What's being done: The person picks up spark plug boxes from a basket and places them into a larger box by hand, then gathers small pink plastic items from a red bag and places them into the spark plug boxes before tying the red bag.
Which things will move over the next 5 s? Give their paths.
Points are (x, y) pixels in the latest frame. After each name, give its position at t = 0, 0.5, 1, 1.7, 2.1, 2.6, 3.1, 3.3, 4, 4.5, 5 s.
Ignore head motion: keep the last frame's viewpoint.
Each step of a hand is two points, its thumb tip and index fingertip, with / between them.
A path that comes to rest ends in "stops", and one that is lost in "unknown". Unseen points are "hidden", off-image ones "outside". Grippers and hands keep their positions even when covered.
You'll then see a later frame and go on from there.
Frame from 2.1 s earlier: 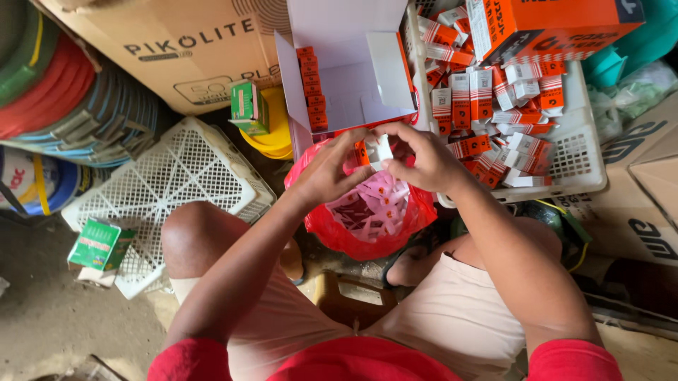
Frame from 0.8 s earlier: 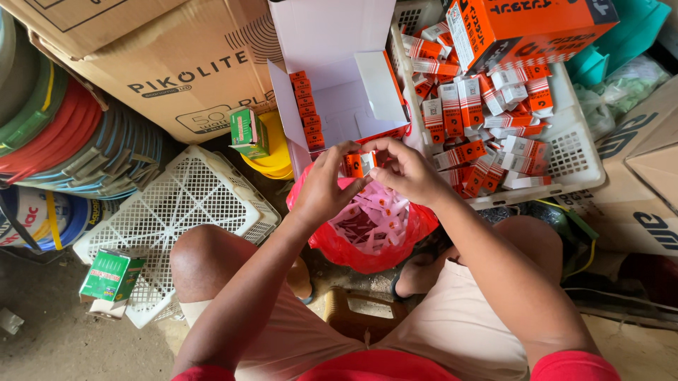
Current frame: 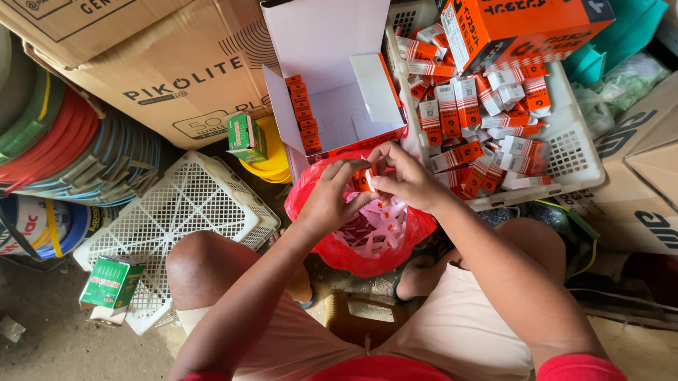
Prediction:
small orange and white product box: (362, 180) (364, 180) (354, 160) (329, 148) (323, 147) (318, 143) (311, 145) stops
left hand: (376, 192)/(370, 164) (378, 195)/(368, 164) (358, 179)/(348, 146) (302, 154)/(309, 141) (298, 147)/(308, 140) (292, 154)/(308, 141) (296, 159)/(305, 133) stops
right hand: (372, 180)/(367, 158) (371, 180)/(367, 158) (352, 171)/(357, 154) (336, 153)/(329, 138) (329, 154)/(319, 140) (324, 147)/(314, 133) (316, 145)/(311, 140) (313, 148)/(318, 134) (313, 152)/(323, 148) (311, 143)/(309, 114) (320, 131)/(306, 100)

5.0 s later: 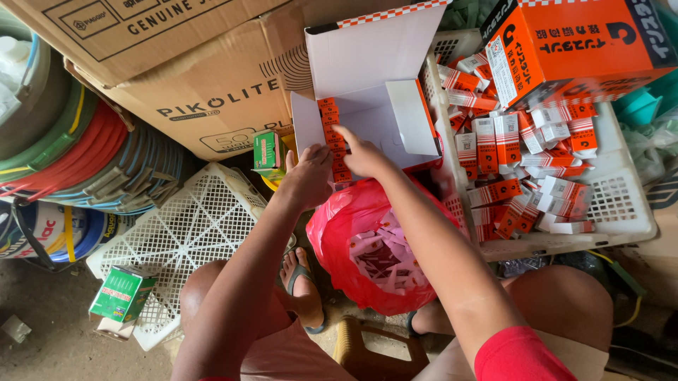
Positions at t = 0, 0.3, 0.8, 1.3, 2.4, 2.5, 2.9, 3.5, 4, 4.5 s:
small orange and white product box: (494, 193) (494, 193) (494, 193) (494, 193) (494, 193) (494, 193) (494, 193) (486, 196) (507, 169) (419, 224)
left hand: (324, 189)/(332, 155) (324, 188)/(332, 155) (324, 188)/(333, 155) (330, 186)/(341, 158) outside outside/(507, 363) (384, 223)/(390, 214) (368, 202)/(372, 190) (370, 199)/(375, 184) (411, 238)/(420, 198)
right hand: (352, 157)/(340, 124) (340, 148)/(337, 112) (326, 106)/(337, 114) (384, 101)/(380, 86) (499, 174)/(499, 155) (479, 182)/(476, 163) (396, 248)/(394, 242) (505, 197)/(489, 181) (508, 170)/(517, 165) (426, 193)/(428, 214)

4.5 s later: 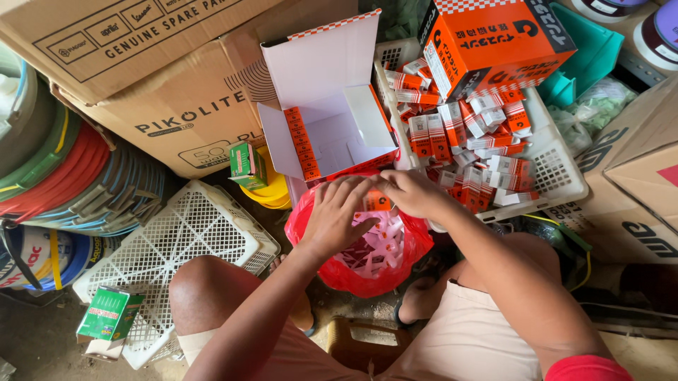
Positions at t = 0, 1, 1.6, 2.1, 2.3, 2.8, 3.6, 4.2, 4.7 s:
small orange and white product box: (373, 200) (353, 181) (348, 180) (329, 172) (325, 169) (329, 172) (338, 185) (343, 188) (333, 179)
left hand: (372, 217)/(372, 177) (366, 200)/(351, 161) (359, 193)/(347, 167) (345, 184)/(326, 160) (340, 181)/(321, 157) (343, 185)/(326, 156) (350, 201)/(344, 169) (351, 204)/(349, 171) (341, 195)/(334, 161)
right hand: (376, 172)/(383, 193) (378, 179)/(366, 172) (364, 186)/(364, 184) (375, 180)/(369, 181) (370, 219)/(365, 214) (385, 210)/(387, 205) (391, 181)/(387, 172) (367, 190)/(361, 181) (366, 202)/(365, 199)

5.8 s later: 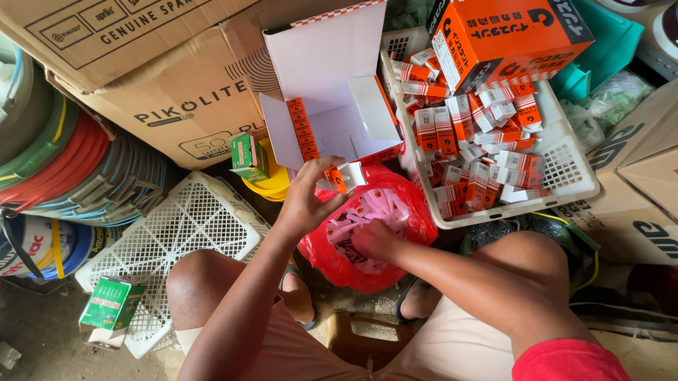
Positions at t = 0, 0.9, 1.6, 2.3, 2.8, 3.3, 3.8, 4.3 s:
thin translucent plastic nozzle: hidden hidden (373, 160) (366, 175) (360, 175) hidden hidden hidden
left hand: (349, 194)/(343, 160) (342, 191)/(338, 157) (345, 196)/(342, 163) (351, 200)/(352, 167) (356, 199)/(354, 164) (347, 184)/(332, 154) stops
right hand: (361, 240)/(362, 242) (361, 233)/(364, 235) (387, 164)/(386, 161) (367, 177)/(364, 169) (362, 174)/(362, 169) (363, 206)/(366, 206) (364, 236)/(369, 241) (363, 234)/(366, 238)

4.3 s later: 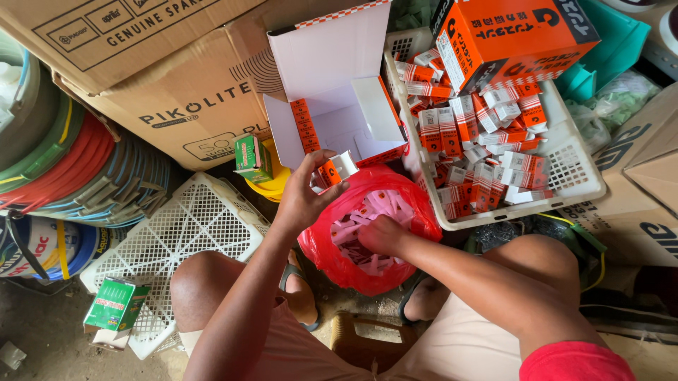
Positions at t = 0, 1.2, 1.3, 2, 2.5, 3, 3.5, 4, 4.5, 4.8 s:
small orange and white product box: (333, 171) (355, 188) (354, 187) (357, 188) (357, 180) (359, 179) (354, 182) (352, 183) (352, 178) (348, 180)
left hand: (344, 186)/(333, 154) (363, 205)/(362, 168) (363, 204)/(361, 167) (366, 203)/(360, 165) (365, 199)/(347, 161) (367, 199)/(355, 164) (365, 197)/(353, 167) (363, 198)/(352, 166) (363, 191)/(350, 165) (345, 178)/(348, 169)
right hand: (366, 236)/(369, 240) (368, 183)/(368, 177) (369, 183)/(368, 176) (368, 179)/(366, 167) (377, 197)/(364, 156) (371, 184)/(369, 158) (367, 185)/(367, 174) (364, 185)/(359, 170) (362, 181)/(351, 168) (357, 183)/(343, 167)

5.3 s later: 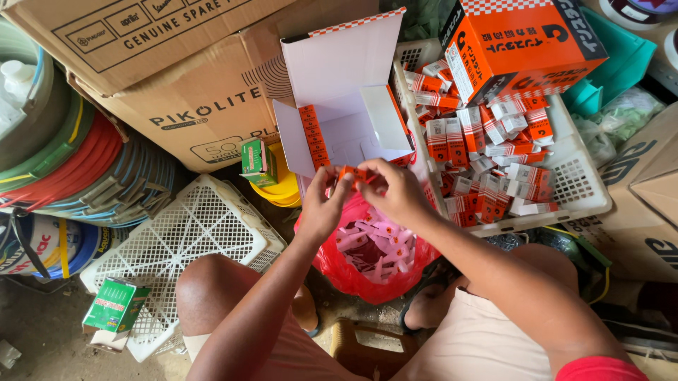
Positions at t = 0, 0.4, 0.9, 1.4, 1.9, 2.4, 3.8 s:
small orange and white product box: (354, 176) (341, 115) (322, 106) stops
small orange and white product box: (456, 142) (456, 142) (456, 142) (456, 142) (456, 142) (456, 142) (372, 206)
left hand: (350, 173)/(346, 169) (295, 151)/(297, 148) (295, 154)/(299, 151) (300, 157)/(304, 152) (310, 160)/(313, 158) (323, 169)/(326, 166) (363, 188)/(365, 204)
right hand: (360, 186)/(360, 167) (349, 121)/(347, 107) (328, 116)/(331, 104) (337, 121)/(338, 107) (419, 124)/(414, 112) (444, 159)/(455, 150) (385, 182)/(376, 182)

